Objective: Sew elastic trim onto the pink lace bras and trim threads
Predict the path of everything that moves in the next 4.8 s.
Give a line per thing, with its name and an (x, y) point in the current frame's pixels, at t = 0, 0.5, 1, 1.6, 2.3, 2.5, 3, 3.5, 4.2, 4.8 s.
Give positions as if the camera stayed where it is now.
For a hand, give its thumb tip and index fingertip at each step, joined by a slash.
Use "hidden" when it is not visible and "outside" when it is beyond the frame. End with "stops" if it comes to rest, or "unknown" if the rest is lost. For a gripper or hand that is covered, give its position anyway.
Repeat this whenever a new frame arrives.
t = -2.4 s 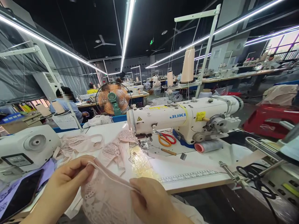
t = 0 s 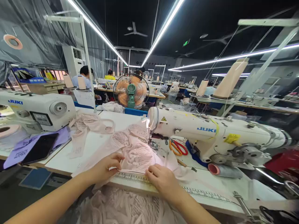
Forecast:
pink lace bra piece: (140, 159) (142, 160) (132, 154) (134, 152) (130, 154) (129, 155) (128, 154) (128, 155) stops
left hand: (120, 167)/(121, 173) (121, 218)/(133, 195) (94, 143)/(94, 143) (129, 188)/(133, 172) (118, 181)/(125, 178) (120, 177)/(126, 174) (120, 177)/(127, 174) (120, 178)/(127, 176) (102, 164)/(106, 165) (101, 169)/(102, 169)
right hand: (150, 171)/(148, 174) (146, 176)/(147, 183) (132, 166)/(133, 168) (135, 158)/(133, 161) (129, 172)/(126, 176) (131, 174)/(126, 175) (132, 173)/(128, 174) (132, 177)/(126, 174) (134, 182)/(127, 179) (134, 184)/(126, 178)

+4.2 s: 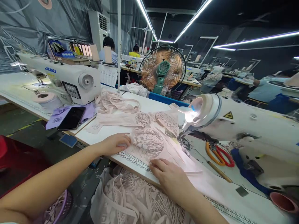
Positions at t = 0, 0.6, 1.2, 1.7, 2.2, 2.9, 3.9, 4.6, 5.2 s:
pink lace bra piece: (153, 146) (154, 147) (153, 147) (153, 147) (156, 145) (164, 142) (169, 145) (161, 147) (159, 146)
left hand: (125, 147)/(129, 149) (123, 151)/(125, 152) (121, 151)/(123, 152) (121, 151)/(123, 153) (128, 147)/(126, 151) (153, 136)/(146, 135) (163, 155)/(163, 157) (152, 158)/(154, 163) (146, 160)/(149, 161)
right hand: (157, 175)/(149, 169) (158, 177)/(148, 168) (158, 177)/(149, 168) (157, 175)/(148, 170) (153, 170)/(153, 169) (181, 156)/(179, 160) (237, 184)/(218, 169) (210, 191)/(193, 172) (211, 193)/(195, 173)

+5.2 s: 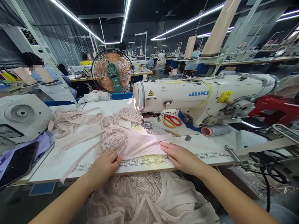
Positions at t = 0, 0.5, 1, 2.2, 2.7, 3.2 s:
left hand: (117, 162)/(121, 161) (106, 165)/(122, 160) (108, 162)/(124, 158) (115, 163)/(124, 160) (105, 162)/(121, 159) (106, 160)/(121, 158)
right hand: (171, 156)/(158, 148) (170, 148)/(167, 148) (170, 151)/(167, 148) stops

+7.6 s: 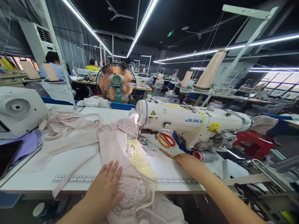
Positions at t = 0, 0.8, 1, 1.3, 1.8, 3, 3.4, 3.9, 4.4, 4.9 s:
pink lace bra piece: (127, 179) (129, 183) (130, 181) (132, 186) (136, 185) (124, 179) (122, 176) stops
small gray square marking chalk: hidden (183, 160) (182, 158) (183, 160) (152, 169) (117, 148) (117, 148) (118, 151) (119, 149) (121, 153)
left hand: (121, 192)/(123, 170) (127, 201)/(132, 180) (127, 199)/(132, 180) (129, 202)/(131, 180) (136, 201)/(135, 178) (115, 167)/(118, 155) (115, 166)/(118, 153) (116, 166)/(118, 154) (116, 166)/(118, 153) (115, 169)/(120, 158)
right hand: (181, 162)/(175, 163) (179, 155)/(180, 153) (183, 158)/(184, 157) (184, 162)/(185, 162) (150, 171)/(156, 170) (121, 149)/(121, 152) (119, 149)/(120, 152) (123, 154)/(120, 155) (123, 151)/(122, 154) (125, 157)/(123, 157)

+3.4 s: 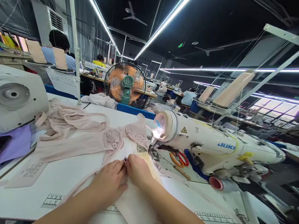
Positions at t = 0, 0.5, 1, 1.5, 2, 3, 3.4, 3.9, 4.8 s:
pink lace bra piece: (132, 200) (132, 202) (131, 201) (131, 203) (132, 206) (134, 210) (133, 209) (135, 211) (139, 218)
small gray square marking chalk: (126, 159) (127, 164) (128, 162) (130, 167) (137, 180) (127, 171) (124, 167) (136, 178) (129, 172)
left hand: (124, 185)/(127, 167) (124, 185)/(126, 168) (125, 186)/(128, 167) (125, 190)/(129, 174) (120, 191)/(124, 173) (119, 193)/(127, 177) (118, 193)/(127, 177) (120, 192)/(128, 177) (127, 203)/(132, 181)
right hand: (129, 162)/(128, 165) (132, 169)/(129, 169) (133, 165)/(131, 168) (135, 173)/(132, 173) (140, 181)/(142, 190) (134, 176)/(133, 180) (130, 172)/(128, 174) (143, 183)/(142, 188) (136, 177)/(133, 179)

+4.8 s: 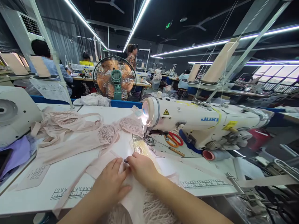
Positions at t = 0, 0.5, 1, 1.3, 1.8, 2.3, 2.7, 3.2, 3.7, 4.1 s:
pink lace bra piece: (138, 196) (137, 198) (137, 199) (138, 199) (139, 201) (142, 203) (143, 203) (144, 202) stops
small gray square marking chalk: (126, 161) (125, 160) (131, 165) (137, 166) (147, 167) (136, 168) (139, 170) hidden hidden hidden
left hand: (126, 186)/(129, 168) (126, 187)/(129, 168) (126, 187)/(129, 168) (126, 185)/(130, 168) (129, 183)/(131, 168) (138, 193)/(140, 174) (137, 192)/(142, 173) stops
right hand: (132, 164)/(130, 166) (129, 165)/(126, 163) (136, 168)/(134, 169) (141, 171)/(138, 171) (152, 169)/(149, 171) (142, 171)/(139, 172) (144, 173)/(144, 175) (148, 174)/(145, 173) (153, 177)/(152, 178) (152, 175)/(150, 177)

